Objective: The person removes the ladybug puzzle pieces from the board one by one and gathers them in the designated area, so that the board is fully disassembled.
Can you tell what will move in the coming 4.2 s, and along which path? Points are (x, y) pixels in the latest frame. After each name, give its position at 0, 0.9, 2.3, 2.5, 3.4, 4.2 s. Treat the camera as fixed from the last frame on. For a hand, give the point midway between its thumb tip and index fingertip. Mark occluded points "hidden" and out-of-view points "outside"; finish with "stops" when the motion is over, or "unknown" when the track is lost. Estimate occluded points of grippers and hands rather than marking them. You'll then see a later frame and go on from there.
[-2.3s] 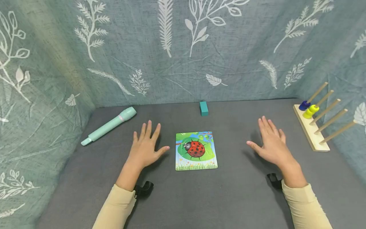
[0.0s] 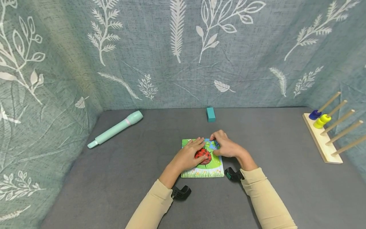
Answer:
blue and green corner puzzle piece: (214, 144) (211, 148) (241, 139) (251, 138) (284, 140) (283, 140)
right hand: (205, 146) (204, 145) (233, 137) (244, 136) (274, 138) (276, 135)

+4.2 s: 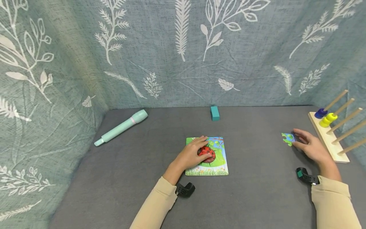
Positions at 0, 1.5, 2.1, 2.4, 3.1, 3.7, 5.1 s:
blue, green and red edge puzzle piece: hidden (205, 143) (205, 143) (205, 143) (205, 143) (205, 142) (256, 133)
left hand: (202, 148) (193, 147) stops
right hand: (281, 134) (206, 138) (201, 143) (201, 144) (200, 144) (200, 142) (250, 132)

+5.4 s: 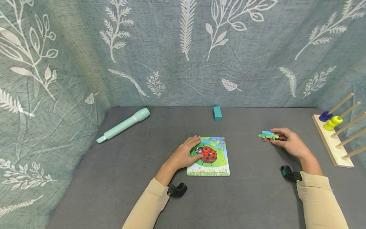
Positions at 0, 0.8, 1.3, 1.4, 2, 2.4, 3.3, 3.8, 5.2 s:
green corner puzzle piece: hidden hidden hidden (194, 144) (194, 144) (194, 144) (195, 145) (195, 144) (234, 135)
right hand: (261, 134) (262, 136) (246, 136) (240, 137) (201, 141) (191, 146) (191, 144) (190, 143) (228, 133)

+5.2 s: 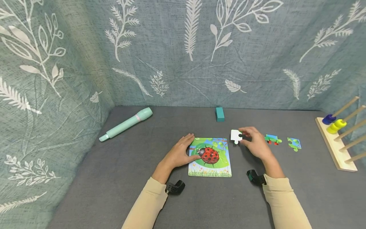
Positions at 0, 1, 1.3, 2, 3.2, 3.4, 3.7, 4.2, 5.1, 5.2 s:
green corner puzzle piece: (236, 136) (250, 136) stops
red and light green edge puzzle piece: (221, 156) (221, 156) (221, 156) (221, 156) (221, 160) (221, 160) (221, 160) (228, 154) (286, 154) (289, 156)
right hand: (231, 135) (245, 134) (245, 134) (225, 149) (214, 158) (214, 157) (214, 157) (223, 152) (279, 153) (283, 153)

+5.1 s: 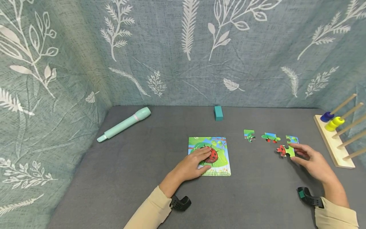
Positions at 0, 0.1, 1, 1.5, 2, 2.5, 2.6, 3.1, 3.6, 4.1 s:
red and light green edge puzzle piece: (286, 151) (289, 152) (296, 160) stops
right hand: (279, 149) (282, 150) (287, 153) (287, 149) (255, 150) (217, 153) (211, 153) (203, 156) stops

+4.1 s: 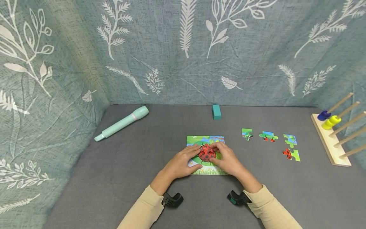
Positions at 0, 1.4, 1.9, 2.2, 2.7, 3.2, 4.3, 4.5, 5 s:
red black-spotted center puzzle piece: (207, 153) (262, 146) (270, 150) stops
right hand: (201, 152) (255, 144) (262, 148) (263, 149) (264, 147) (250, 144) (191, 150) (190, 151) (190, 153)

